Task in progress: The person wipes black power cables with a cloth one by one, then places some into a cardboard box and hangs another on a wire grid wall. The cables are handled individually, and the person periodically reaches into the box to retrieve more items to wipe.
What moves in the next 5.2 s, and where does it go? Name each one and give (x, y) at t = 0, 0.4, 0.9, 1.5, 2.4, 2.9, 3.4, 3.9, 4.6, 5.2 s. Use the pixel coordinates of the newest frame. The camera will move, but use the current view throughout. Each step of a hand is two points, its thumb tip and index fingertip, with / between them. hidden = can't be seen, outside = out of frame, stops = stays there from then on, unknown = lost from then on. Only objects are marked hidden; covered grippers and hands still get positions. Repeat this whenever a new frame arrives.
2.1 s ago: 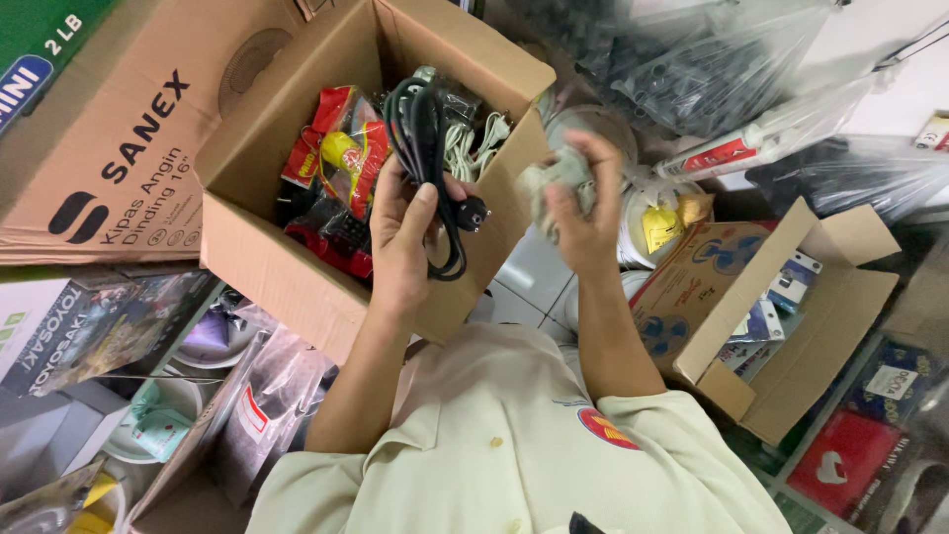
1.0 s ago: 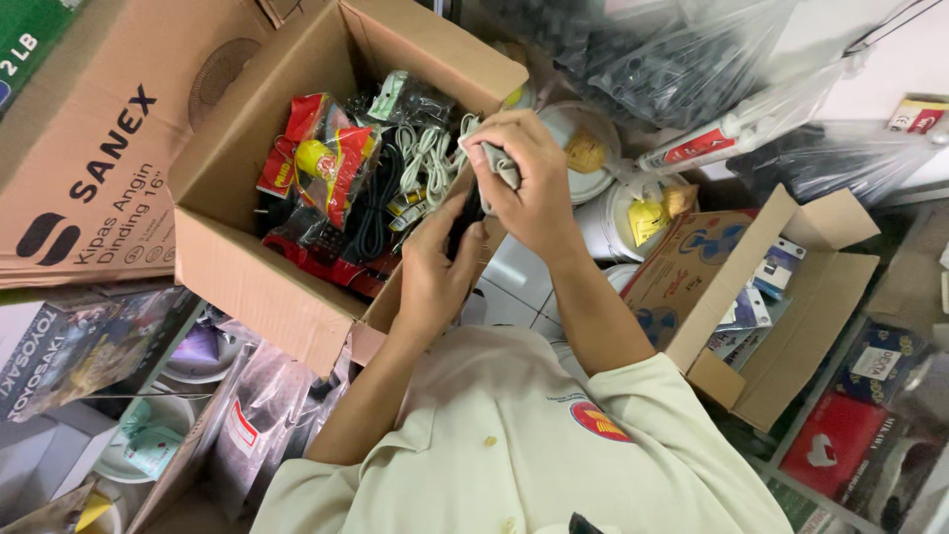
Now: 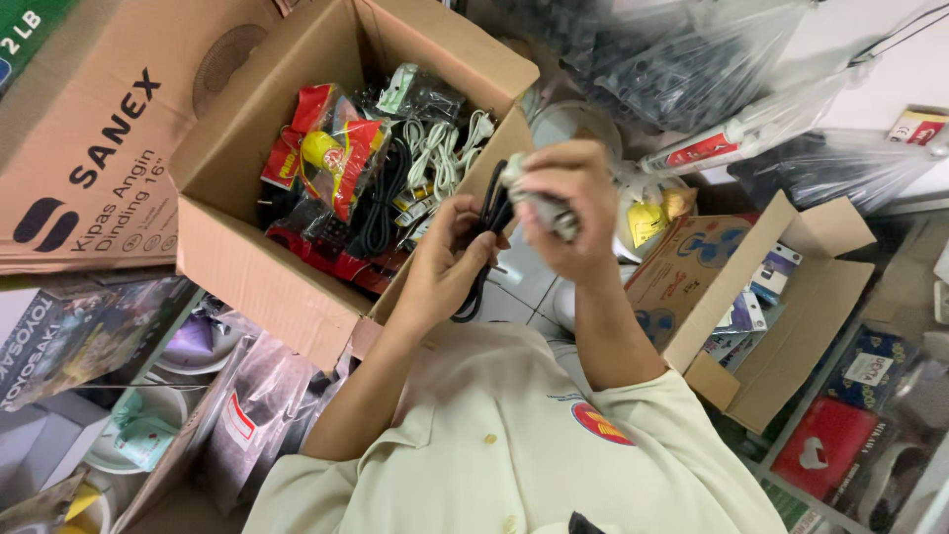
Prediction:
grey-white wiping cloth: (541, 200) (521, 185) (560, 164) (560, 185) (591, 235) (539, 214) (588, 187) (623, 194) (559, 210) (489, 245)
coiled black power cable: (486, 234) (486, 240) (511, 219) (503, 227) (502, 223) (527, 254) (525, 233) (502, 228) (501, 238) (466, 201)
left hand: (487, 236)/(483, 209) (484, 237)/(477, 209) (491, 221)/(503, 214) (498, 238)/(500, 212) (515, 236)/(509, 229) (518, 251)/(510, 228) (523, 236)/(513, 216) (512, 224)/(512, 224) (520, 226)/(517, 236) (466, 187)/(480, 183)
right hand: (523, 194)/(532, 179) (525, 178)/(525, 150) (558, 154)/(564, 137) (534, 194)/(554, 160) (586, 232)/(575, 213) (521, 219)/(525, 186) (586, 178)/(584, 149) (622, 187)/(631, 164) (531, 207)/(545, 191) (483, 255)/(489, 221)

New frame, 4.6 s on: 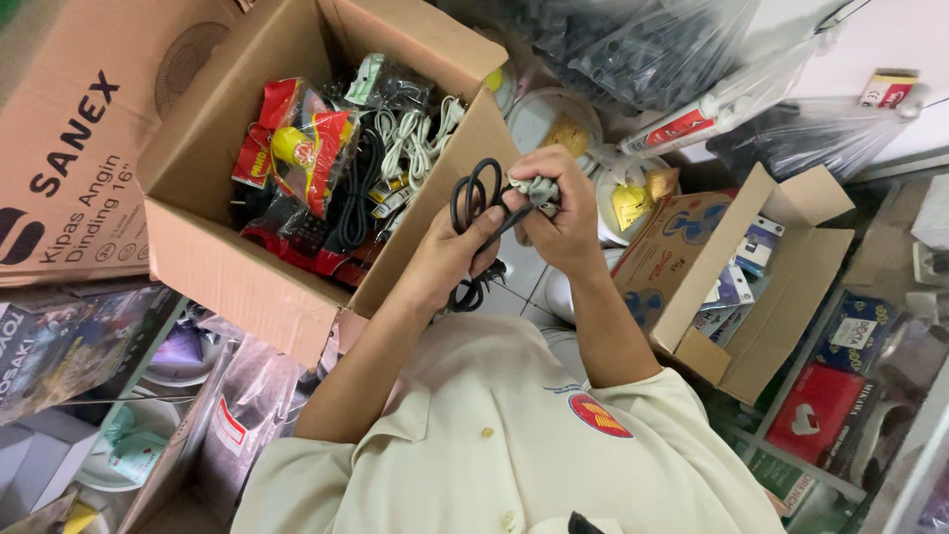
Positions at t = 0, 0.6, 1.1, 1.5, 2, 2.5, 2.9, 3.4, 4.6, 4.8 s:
grey-white wiping cloth: (537, 193) (468, 233) (459, 239) (537, 211) (517, 205) (571, 196) (538, 227) (530, 228) (688, 239) (730, 215)
coiled black power cable: (480, 225) (444, 189) (429, 174) (475, 183) (458, 174) (454, 172) (451, 156) (471, 152) (661, 219) (708, 186)
left hand: (499, 212)/(497, 222) (443, 175)/(457, 171) (423, 164)/(462, 173) (484, 185)/(491, 168) (461, 174)/(475, 165) (444, 170)/(479, 171) (443, 157)/(477, 162) (462, 161)/(493, 164) (659, 231)/(651, 212) (696, 201)/(694, 184)
right hand: (508, 191)/(521, 174) (463, 243)/(466, 208) (450, 271)/(453, 210) (528, 206)/(530, 193) (501, 191)/(507, 176) (585, 182)/(575, 171) (519, 227)/(520, 211) (523, 237)/(532, 217) (667, 226)/(667, 218) (703, 206)/(711, 184)

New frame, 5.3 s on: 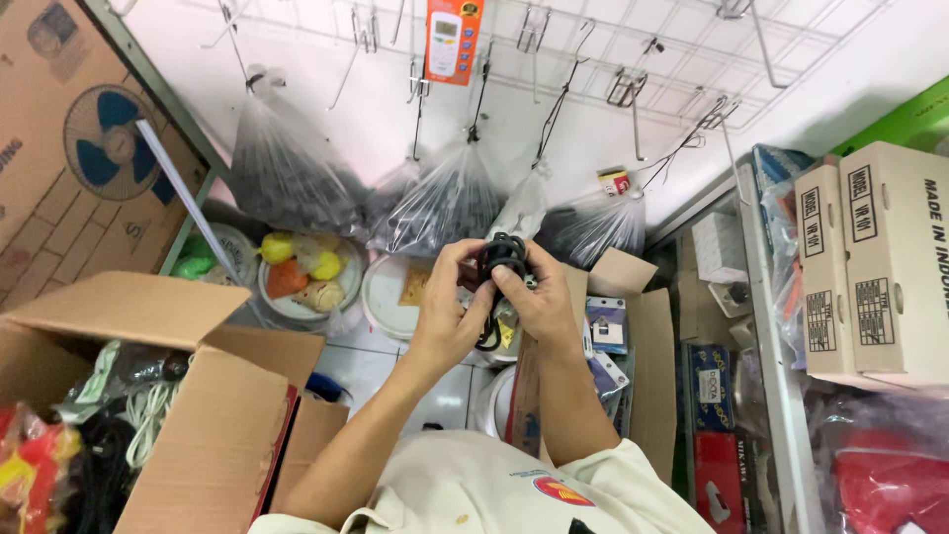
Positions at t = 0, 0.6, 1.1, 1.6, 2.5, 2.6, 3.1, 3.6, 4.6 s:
grey-white wiping cloth: (526, 279) (539, 151) (528, 102) (551, 41) outside outside outside outside outside
coiled black power cable: (500, 274) (521, 204) (544, 155) (592, 79) outside outside outside outside outside
left hand: (489, 285)/(482, 249) (506, 96)/(513, 75) outside (510, 35)/outside outside outside outside outside outside
right hand: (497, 273)/(496, 258) (504, 144)/(523, 129) (517, 81)/(532, 38) (537, 4)/outside outside outside outside outside outside

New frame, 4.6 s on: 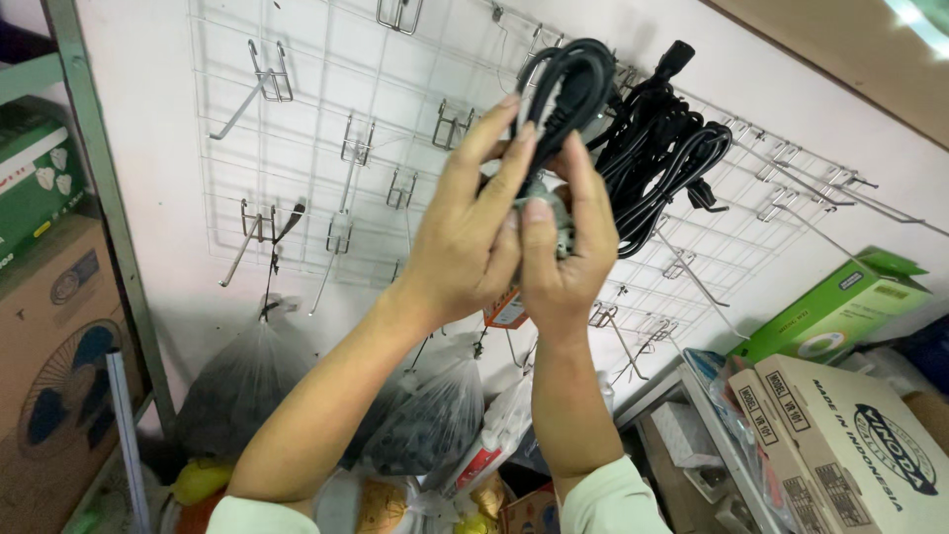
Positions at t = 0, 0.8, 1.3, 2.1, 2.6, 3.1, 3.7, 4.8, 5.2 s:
grey-white wiping cloth: (546, 215) (567, 211) (562, 264) (591, 489) outside outside outside outside outside
coiled black power cable: (560, 111) (545, 134) (419, 170) (419, 170) (419, 170) hidden hidden hidden hidden
left hand: (511, 206)/(525, 131) (541, 207)/(555, 145) (535, 272)/(540, 218) (632, 510)/(624, 441) outside outside outside outside outside
right hand: (541, 203)/(573, 148) (552, 195)/(578, 144) (573, 243)/(581, 213) (642, 497)/(588, 424) outside outside outside outside outside

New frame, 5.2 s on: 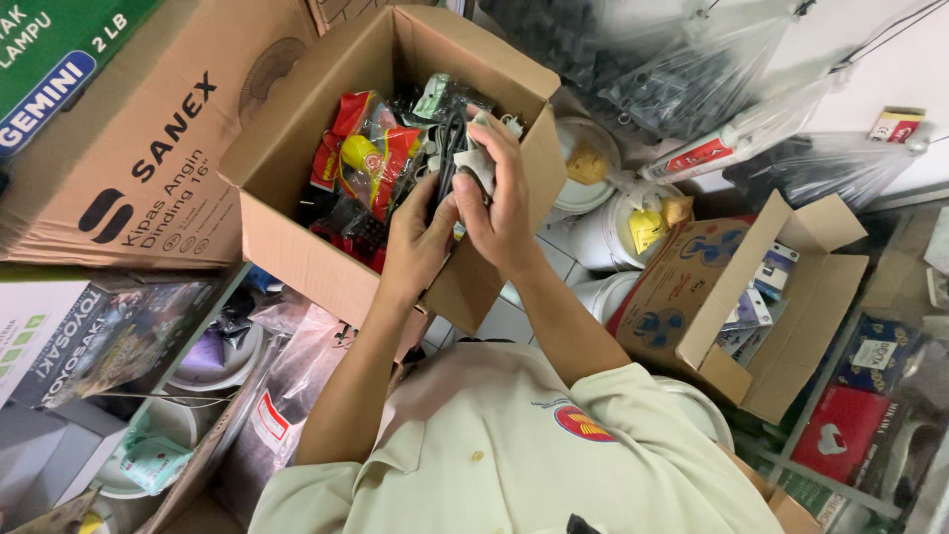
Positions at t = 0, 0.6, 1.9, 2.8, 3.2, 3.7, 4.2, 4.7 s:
grey-white wiping cloth: (474, 160) (577, 146) (495, 188) (497, 205) (513, 169) (496, 195) (544, 171) (534, 166)
coiled black power cable: (448, 160) (472, 183) (447, 173) (430, 183) stops
left hand: (457, 198)/(456, 174) (473, 211)/(460, 186) (459, 217)/(456, 184) (453, 205)/(450, 198) (447, 200)/(449, 188) stops
right hand: (465, 172)/(477, 131) (612, 117)/(600, 96) (482, 168)/(482, 157) (481, 207)/(476, 179) (525, 142)/(515, 140) (490, 174)/(485, 151) (570, 154)/(558, 127) (538, 129)/(539, 122)

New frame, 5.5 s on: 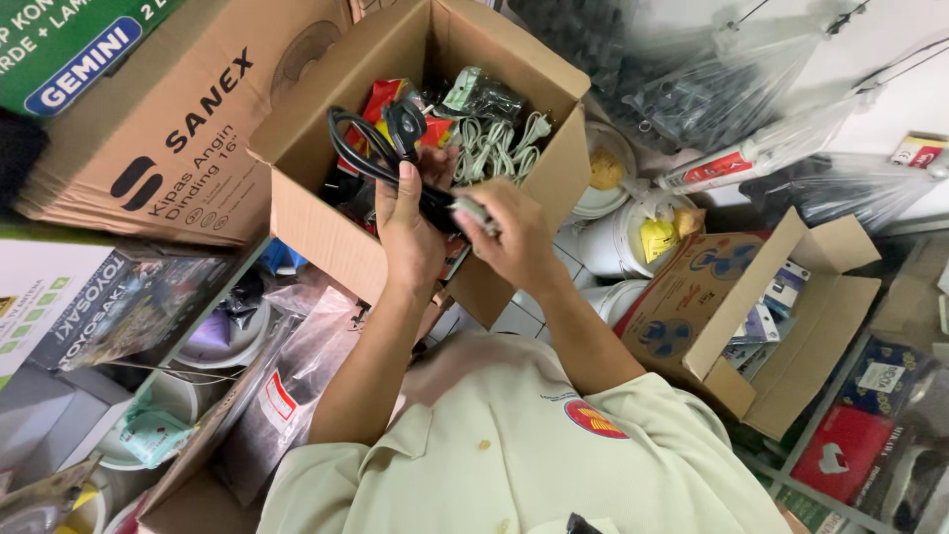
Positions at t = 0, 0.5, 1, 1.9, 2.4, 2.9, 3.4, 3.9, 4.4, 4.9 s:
grey-white wiping cloth: (474, 215) (458, 226) (502, 195) (507, 181) (497, 186) hidden hidden hidden hidden hidden
coiled black power cable: (397, 166) (378, 161) (407, 168) (433, 142) (424, 149) (448, 127) (434, 133) stops
left hand: (400, 166)/(410, 147) (392, 159)/(399, 155) (439, 171)/(425, 150) (444, 180)/(448, 139) (430, 168)/(441, 162) (417, 167)/(432, 155) (427, 172)/(425, 171) (426, 175)/(420, 159) (424, 177)/(422, 158) (434, 176)/(427, 176)
right hand: (457, 213)/(460, 193) (447, 207)/(448, 192) (503, 157)/(499, 150) (503, 156)/(494, 156) (509, 162)/(485, 153) (458, 190)/(470, 167) stops

